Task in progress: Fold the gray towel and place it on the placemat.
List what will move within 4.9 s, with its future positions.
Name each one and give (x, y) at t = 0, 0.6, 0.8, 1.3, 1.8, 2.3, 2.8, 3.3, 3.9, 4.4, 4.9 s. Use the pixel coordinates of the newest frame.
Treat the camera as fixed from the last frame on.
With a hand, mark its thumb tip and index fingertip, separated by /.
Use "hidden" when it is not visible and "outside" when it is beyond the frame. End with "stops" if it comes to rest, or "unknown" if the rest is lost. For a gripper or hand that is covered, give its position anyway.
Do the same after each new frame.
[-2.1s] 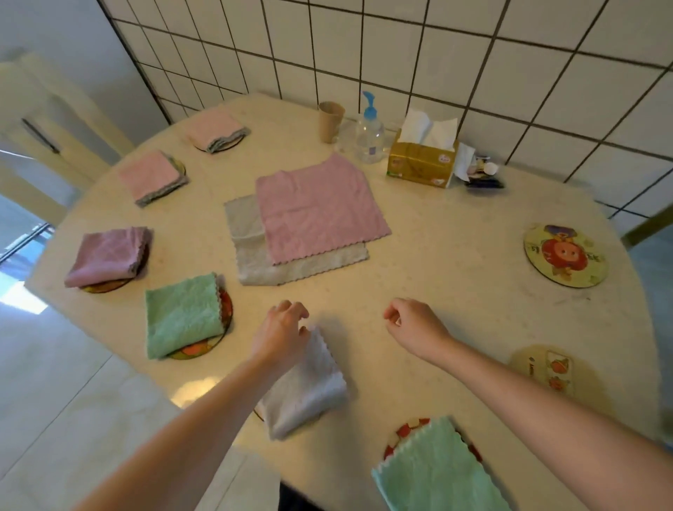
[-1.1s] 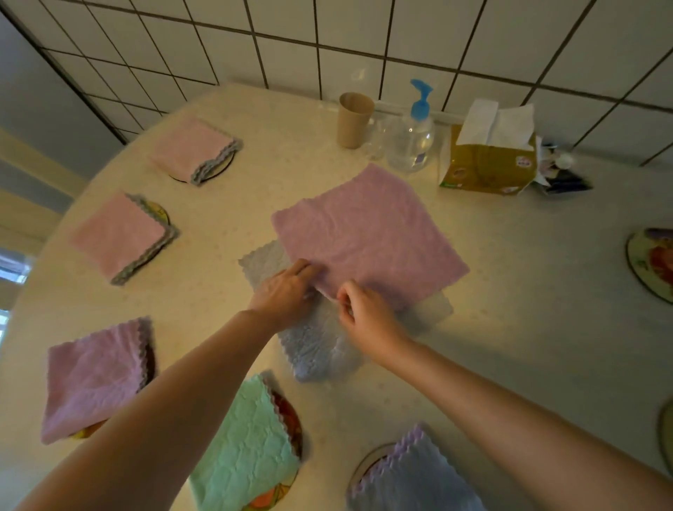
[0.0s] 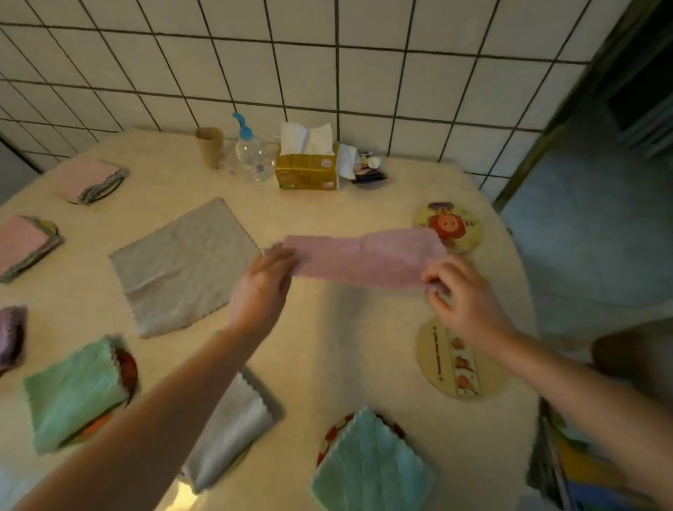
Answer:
gray and purple two-sided towel: (364, 258) (369, 333) (367, 323) (366, 317) (370, 312) (365, 315) (365, 320) (338, 372) (330, 372) (323, 354) (324, 355)
left hand: (288, 273)/(296, 259) (294, 354)/(294, 348) (295, 310)/(295, 314) (297, 291)/(297, 299) (308, 299)/(304, 288) (326, 377)/(329, 341) (365, 376)/(367, 332) (336, 408)/(340, 375) (300, 406)/(312, 397) (281, 359)/(282, 369) (306, 383)/(296, 351)
right hand: (428, 291)/(425, 283) (444, 355)/(440, 345) (435, 300)/(436, 296) (425, 283)/(428, 288) (434, 292)/(436, 282) (460, 370)/(415, 342) (418, 368)/(405, 361) (411, 371)/(382, 343) (364, 371)/(353, 377) (347, 339)/(361, 352) (349, 341)/(358, 349)

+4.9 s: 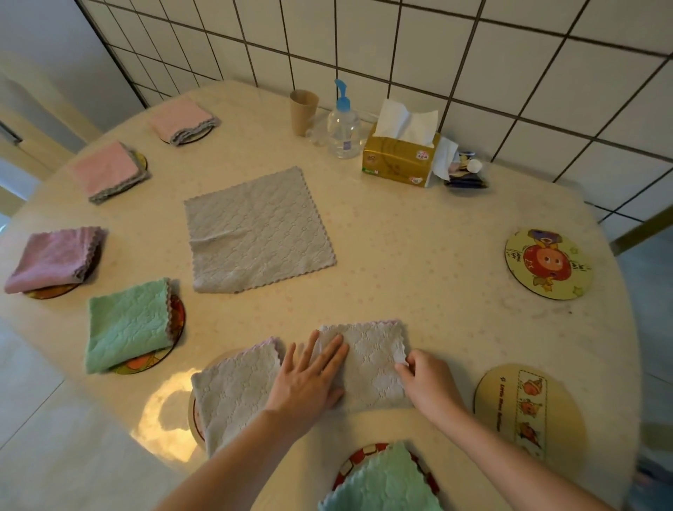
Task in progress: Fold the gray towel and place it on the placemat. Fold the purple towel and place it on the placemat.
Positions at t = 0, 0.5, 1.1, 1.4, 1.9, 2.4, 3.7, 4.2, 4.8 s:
gray and purple two-sided towel: (365, 363) (366, 368) (441, 387) (529, 422) (530, 422) (543, 413) stops
purple and gray two-sided towel: (258, 232) (258, 232) (258, 232) (258, 232) (258, 232) (258, 232) (248, 226) (326, 271) (388, 318)
left hand: (342, 391)/(338, 352) (337, 351)/(318, 341) (414, 367)/(413, 360) (489, 403)/(474, 395) (458, 397)/(456, 396) (329, 342)/(334, 334) (226, 267)/(221, 269) (263, 331)/(269, 328) (303, 337)/(307, 339)
right hand: (399, 361)/(409, 375) (388, 361)/(404, 368) (473, 378)/(485, 371) (558, 408)/(561, 405) (571, 408)/(582, 393) (442, 352)/(440, 333) (311, 286)/(293, 263) (405, 331)/(391, 322) (477, 370)/(479, 371)

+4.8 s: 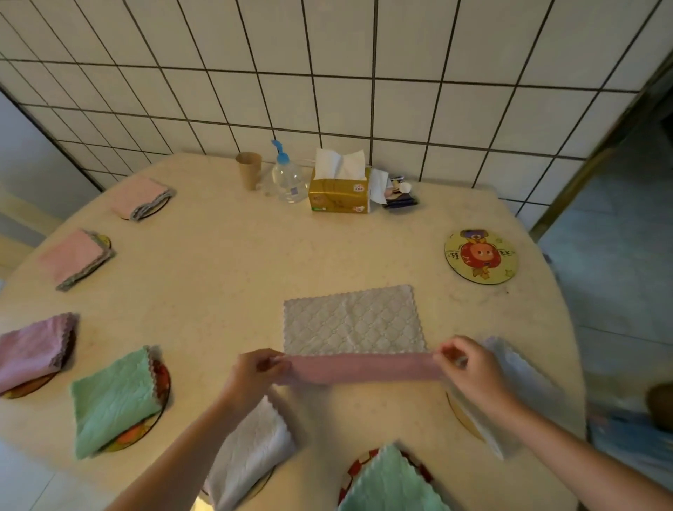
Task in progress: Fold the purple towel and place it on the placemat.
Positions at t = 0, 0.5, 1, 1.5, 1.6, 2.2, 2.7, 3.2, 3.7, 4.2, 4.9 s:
purple and gray two-sided towel: (355, 333) (354, 325) (352, 323) (349, 314) (351, 319) (351, 321) (344, 337) (343, 382) (327, 357) (324, 351) (324, 348)
left hand: (283, 368)/(287, 368) (289, 310)/(288, 313) (287, 302)/(287, 308) (333, 354)/(335, 325) (349, 391)/(349, 350) (320, 385)/(310, 347) (359, 412)/(365, 365) (338, 422)/(348, 391) (297, 388)/(305, 392) (286, 355)/(286, 366) (321, 368)/(313, 342)
right hand: (436, 358)/(438, 359) (416, 289)/(414, 285) (407, 277)/(406, 278) (394, 342)/(374, 327) (393, 374)/(370, 355) (426, 363)/(410, 348) (374, 391)/(378, 392) (399, 409)/(368, 382) (365, 365)/(360, 369) (353, 328)/(360, 332) (348, 378)/(349, 351)

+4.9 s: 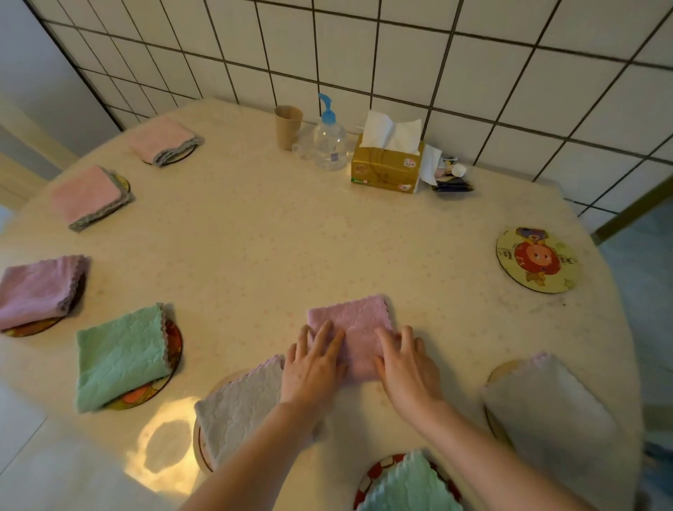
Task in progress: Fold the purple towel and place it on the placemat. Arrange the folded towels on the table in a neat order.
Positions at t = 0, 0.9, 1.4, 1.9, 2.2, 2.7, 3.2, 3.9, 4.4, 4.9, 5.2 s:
purple and gray two-sided towel: (353, 335) (376, 362) (526, 309) (543, 259) (537, 260) (547, 259) (547, 259) (547, 259) (547, 259) (549, 257) (548, 253)
left hand: (349, 358)/(342, 326) (344, 344)/(337, 338) (490, 307)/(486, 306) (504, 245)/(502, 246) (497, 245)/(491, 246) (493, 255)/(483, 238) (501, 365)/(496, 351) outside (537, 457)/(518, 443) (530, 415)/(528, 424) (541, 414)/(521, 411)
right hand: (376, 371)/(381, 342) (405, 355)/(413, 353) (570, 302)/(564, 288) (584, 256)/(582, 251) (577, 258)/(579, 253) (614, 272)/(615, 264) (618, 357)/(606, 336) (633, 497)/(604, 460) (616, 317)/(596, 315) (568, 262)/(570, 269) (568, 265)/(555, 249)

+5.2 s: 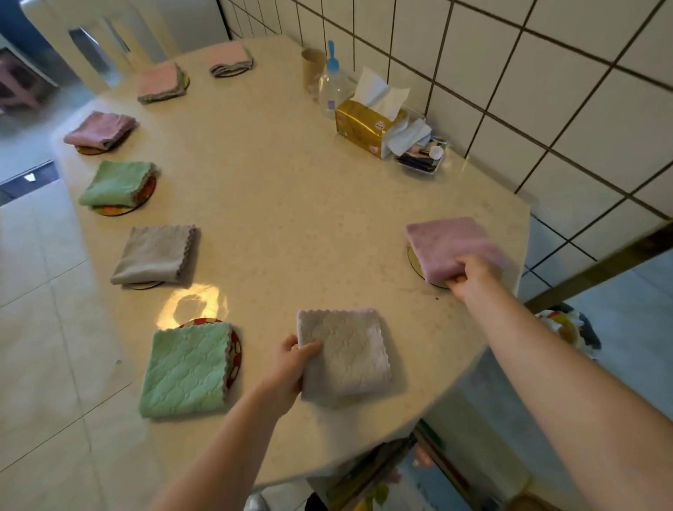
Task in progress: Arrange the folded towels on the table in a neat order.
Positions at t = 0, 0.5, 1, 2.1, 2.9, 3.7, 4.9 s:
gray and purple two-sided towel: (343, 352) (338, 348) (340, 349) (372, 354) stops
purple and gray two-sided towel: (454, 249) (456, 245) (453, 247) (469, 246) stops
folded green towel: (187, 369) (187, 369) (187, 369) (187, 369) (191, 366) (210, 361) (226, 365)
left hand: (322, 342)/(318, 340) (321, 355)/(319, 348) (317, 358)/(308, 364) (146, 315)/(150, 314) (117, 261)/(124, 260) (125, 247)/(129, 246) (89, 228)/(91, 221)
right hand: (454, 260)/(462, 248) (462, 266)/(464, 245) (466, 259)/(468, 251) (235, 349)/(245, 340) (196, 350)/(203, 344) (204, 361)/(213, 357) (189, 274)/(185, 274)

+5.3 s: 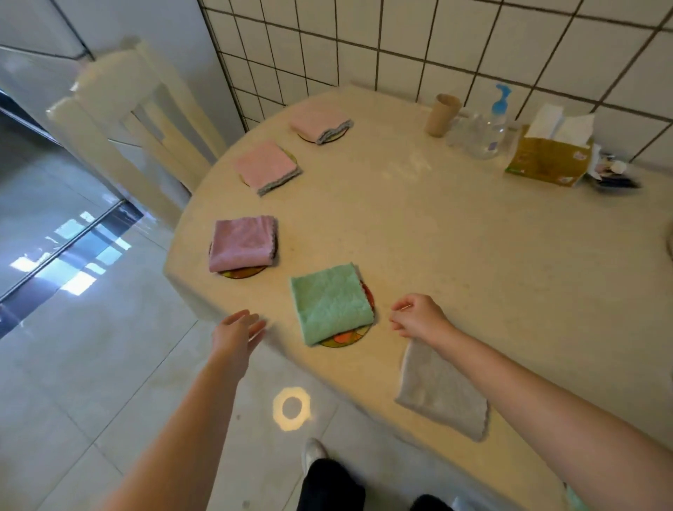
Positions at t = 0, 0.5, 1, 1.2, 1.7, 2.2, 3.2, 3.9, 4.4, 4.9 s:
folded green towel: (331, 302) (330, 302) (334, 304) (338, 297) (344, 309) (344, 313) (357, 335) (357, 335) hidden hidden
folded purple towel: (243, 243) (243, 242) (245, 242) (245, 243) (250, 246) (251, 253) (268, 289) stops
left hand: (253, 320)/(250, 314) (241, 265)/(239, 263) (238, 249)/(232, 246) (233, 253)/(230, 245) (226, 257)/(229, 248) (225, 252)/(211, 254) (242, 175)/(240, 175) (253, 161)/(254, 160) (250, 158)/(258, 156) (258, 147)/(265, 148)
right hand: (392, 316)/(392, 313) (352, 285)/(350, 290) (335, 282)/(342, 286) (343, 286)/(344, 287) (346, 304)/(353, 299) (347, 301)/(374, 300) (309, 169)/(318, 168) (328, 123)/(331, 127) (328, 121)/(330, 118) (324, 127)/(324, 128)

